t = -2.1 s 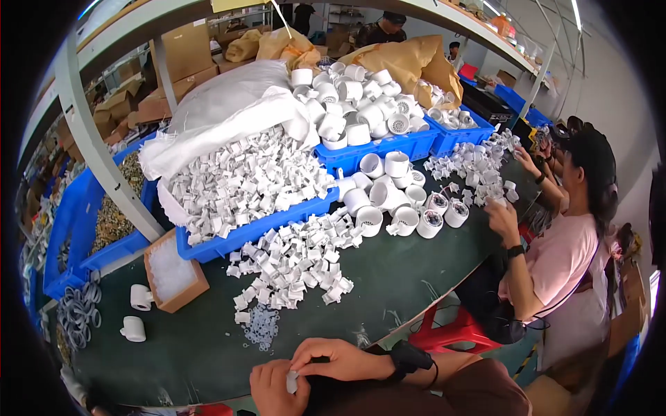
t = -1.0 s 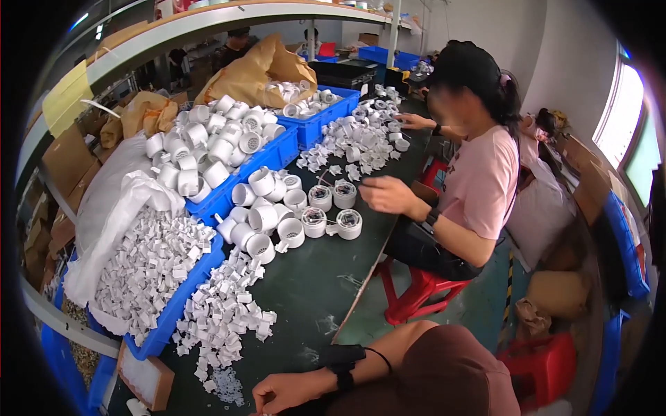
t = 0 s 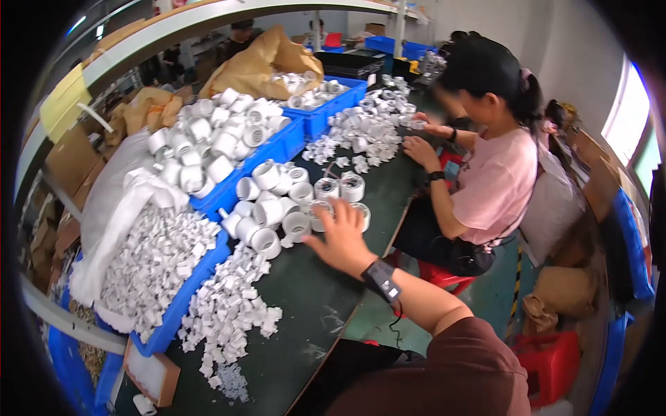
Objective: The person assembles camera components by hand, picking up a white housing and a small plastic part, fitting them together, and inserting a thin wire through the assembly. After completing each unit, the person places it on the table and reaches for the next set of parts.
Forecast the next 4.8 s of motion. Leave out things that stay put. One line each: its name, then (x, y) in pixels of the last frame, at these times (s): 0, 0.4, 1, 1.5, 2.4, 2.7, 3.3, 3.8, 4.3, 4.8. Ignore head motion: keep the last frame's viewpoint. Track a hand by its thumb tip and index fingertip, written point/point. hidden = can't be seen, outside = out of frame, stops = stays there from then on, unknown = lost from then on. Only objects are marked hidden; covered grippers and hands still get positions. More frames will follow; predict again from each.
white cylindrical camera housing: (358, 216) (315, 239) (315, 264) outside outside outside outside outside outside outside
small white plastic clip: hidden hidden hidden hidden hidden hidden (264, 328) (257, 302) (266, 408) (277, 413)
left hand: outside outside outside outside/(251, 414) outside/(267, 413) outside/(273, 411) outside outside outside outside
right hand: (304, 241)/(314, 211) (305, 246)/(308, 218) (312, 269)/(316, 245) outside/(252, 401) (273, 413)/(267, 411) (281, 410)/(279, 411) (277, 332)/(259, 331) (261, 308)/(251, 301) (278, 408)/(256, 406) (286, 413)/(266, 411)

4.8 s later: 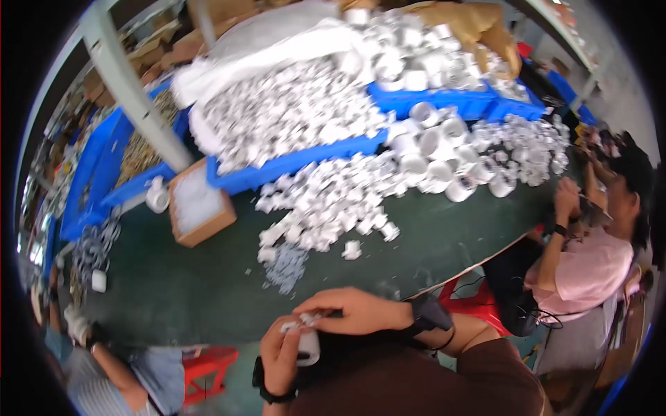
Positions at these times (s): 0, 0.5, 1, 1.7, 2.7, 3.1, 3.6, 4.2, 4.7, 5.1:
white cylindrical camera housing: (306, 344) (303, 316) (312, 313) (313, 319) (317, 321) (317, 319) (296, 333) (159, 235) stops
white cylindrical camera housing: (460, 187) (460, 187) (460, 187) (460, 187) (460, 187) (460, 187) (460, 187) (460, 187) (460, 187) (441, 208)
white cylindrical camera housing: (482, 170) (482, 170) (482, 170) (482, 170) (482, 170) (482, 170) (482, 170) (482, 170) (485, 178) (463, 192)
white cylindrical camera housing: (502, 183) (502, 183) (502, 183) (502, 183) (502, 183) (502, 183) (502, 183) (502, 183) (495, 186) (489, 189)
left hand: (294, 329)/(304, 327) (291, 317)/(286, 298) (296, 320)/(294, 301) (305, 318)/(297, 306) (310, 318)/(300, 305) (311, 314)/(302, 306) (294, 321)/(284, 312) (234, 295)/(199, 283) (235, 298)/(211, 287) (235, 297)/(213, 287)
right hand: (318, 323)/(300, 308) (310, 323)/(294, 304) (309, 322)/(299, 303) (317, 271)/(313, 267) (316, 309)/(307, 304) (317, 302)/(310, 299) (311, 308)/(304, 305) (510, 184)/(527, 174) (473, 181)/(482, 165) (441, 198)/(459, 176)

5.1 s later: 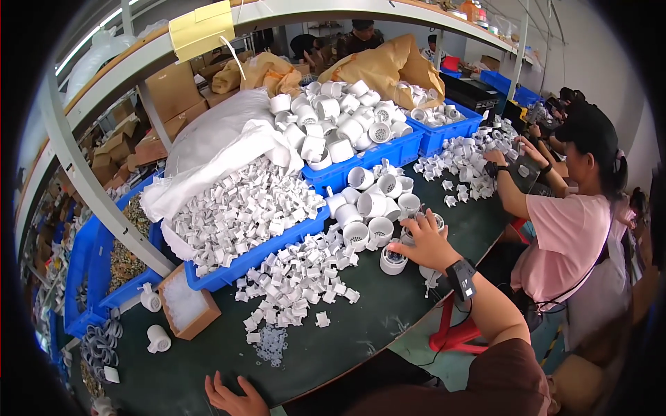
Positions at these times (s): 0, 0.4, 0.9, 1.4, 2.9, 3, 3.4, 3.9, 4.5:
white cylindrical camera housing: (430, 272) (430, 272) (416, 292) (301, 385) (284, 385) (285, 385) (287, 391) (287, 394) (294, 400)
white cylindrical camera housing: (393, 260) (373, 281) stops
white cylindrical camera housing: (410, 238) (390, 260) stops
white cylindrical camera housing: (434, 225) (405, 242) stops
small white plastic clip: (323, 319) (323, 319) (323, 319) (323, 319) (323, 319) (323, 319) (323, 319) (312, 347) (308, 372)
left hand: (237, 381)/(215, 376) (240, 377)/(218, 374) (242, 380)/(222, 377) (319, 389)/(294, 372) (302, 380)/(299, 372) (302, 381)/(300, 373) (292, 383)/(298, 379) (293, 381)/(304, 378) (301, 385)/(303, 379)
right hand: (391, 251)/(405, 224) (395, 279)/(404, 241) (411, 304)/(406, 278) (303, 377)/(296, 369) (307, 374)/(304, 371) (308, 375)/(304, 371) (331, 344)/(315, 340) (322, 348)/(307, 341) (315, 376)/(297, 362)

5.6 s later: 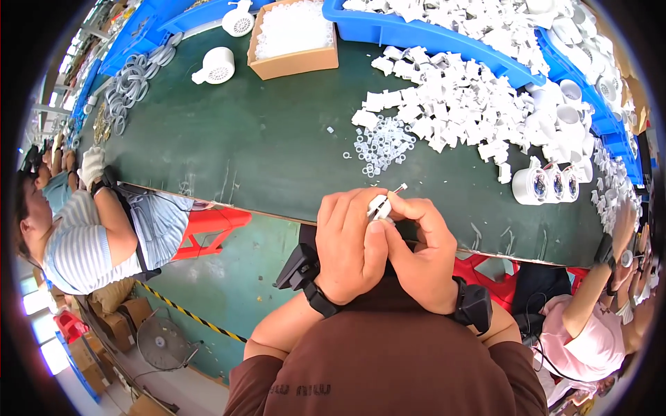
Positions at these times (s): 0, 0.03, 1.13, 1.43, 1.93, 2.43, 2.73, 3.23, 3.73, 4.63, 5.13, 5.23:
white cylindrical camera housing: (379, 214) (379, 214) (359, 234) (357, 222) (365, 218) (367, 224) (369, 224) (369, 226) (181, 69) stops
white cylindrical camera housing: (530, 186) (530, 186) (530, 186) (530, 186) (530, 186) (530, 186) (530, 186) (530, 186) (531, 185) (383, 232) stops
small white plastic clip: (383, 209) (383, 209) (360, 204) (367, 206) (379, 206) (379, 218) (377, 218) (383, 214) hidden hidden hidden hidden
left hand: (379, 221)/(382, 193) (379, 221)/(382, 194) (361, 214)/(361, 199) (364, 213)/(364, 198) (376, 216)/(373, 195) (374, 224)/(376, 206) (377, 224)/(378, 207) (376, 221)/(376, 210) (274, 181)/(247, 147) (387, 234)/(393, 209) (388, 222)/(392, 212) (391, 223)/(394, 214)
right hand: (384, 228)/(389, 199) (384, 228)/(390, 199) (383, 211)/(382, 196) (382, 217)/(382, 208) (413, 166)/(412, 161) (394, 222)/(385, 209) (387, 212)/(385, 208) (394, 208)/(386, 200) (521, 191)/(555, 171) (403, 240)/(401, 207) (403, 223)/(402, 215) (404, 225)/(403, 219)

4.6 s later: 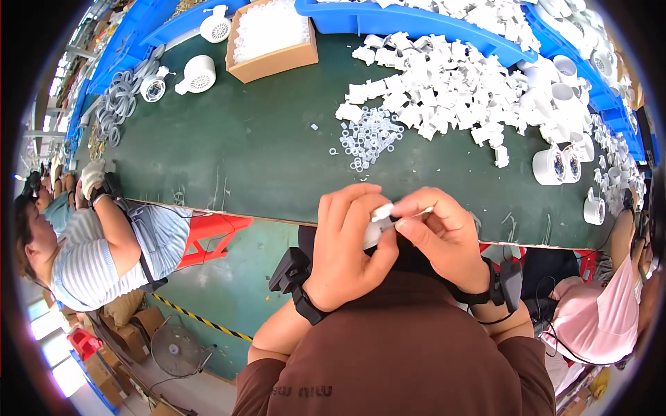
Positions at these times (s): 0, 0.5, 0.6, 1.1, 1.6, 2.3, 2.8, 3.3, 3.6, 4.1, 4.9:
white cylindrical camera housing: (378, 228) (384, 229) (385, 228) (385, 230) (396, 242) (373, 211) (373, 212) (361, 217) (368, 217) (367, 222) (366, 223)
small white plastic clip: (502, 157) (502, 157) (502, 157) (500, 156) (418, 199) (385, 208) (381, 207) (373, 207) (383, 205) (385, 213) (380, 214)
left hand: (383, 229)/(386, 204) (382, 217)/(386, 206) (386, 218)/(388, 208) (377, 213)/(380, 210) (388, 215)/(399, 214) (368, 206)/(370, 172) (380, 220)/(380, 191) (371, 218)/(372, 196) (383, 217)/(380, 194) (382, 221)/(383, 200) (382, 217)/(380, 200)
right hand: (399, 234)/(394, 201) (398, 217)/(396, 209) (399, 219)/(397, 213) (498, 157)/(506, 145) (426, 212)/(417, 178) (391, 222)/(382, 185) (381, 225)/(385, 189) (408, 165)/(409, 156) (400, 151)/(404, 146) (402, 218)/(392, 206) (391, 208)/(385, 199)

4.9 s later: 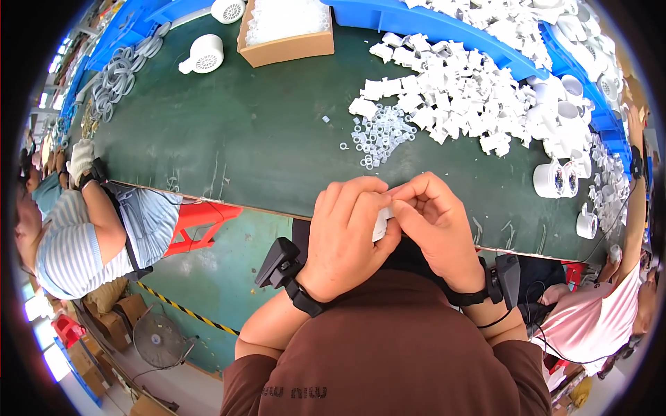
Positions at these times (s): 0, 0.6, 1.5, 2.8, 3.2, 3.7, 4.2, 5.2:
white cylindrical camera housing: (382, 223) (370, 223) (148, 81) (148, 81) (148, 81) hidden hidden hidden
white cylindrical camera housing: (548, 180) (548, 180) (430, 211) (382, 227) (382, 226) (369, 221) (371, 206) (351, 214)
small white plastic clip: hidden hidden hidden (498, 140) (503, 143) (499, 159) (387, 205) (352, 197)
small white plastic clip: hidden hidden hidden (486, 143) (482, 159) (467, 204) (467, 204) hidden
left hand: (386, 216)/(388, 200) (370, 219)/(374, 209) (420, 237)/(418, 183) (396, 211)/(397, 207) (402, 213)/(401, 207) (376, 203)/(378, 200) (370, 208)/(376, 181) (357, 209)/(354, 192)
right hand: (397, 208)/(391, 198) (390, 207)/(379, 201) (428, 232)/(449, 193) (493, 166)/(493, 149) (490, 169)/(485, 148) (494, 171)/(496, 140) (389, 223)/(387, 186) (434, 192)/(422, 183)

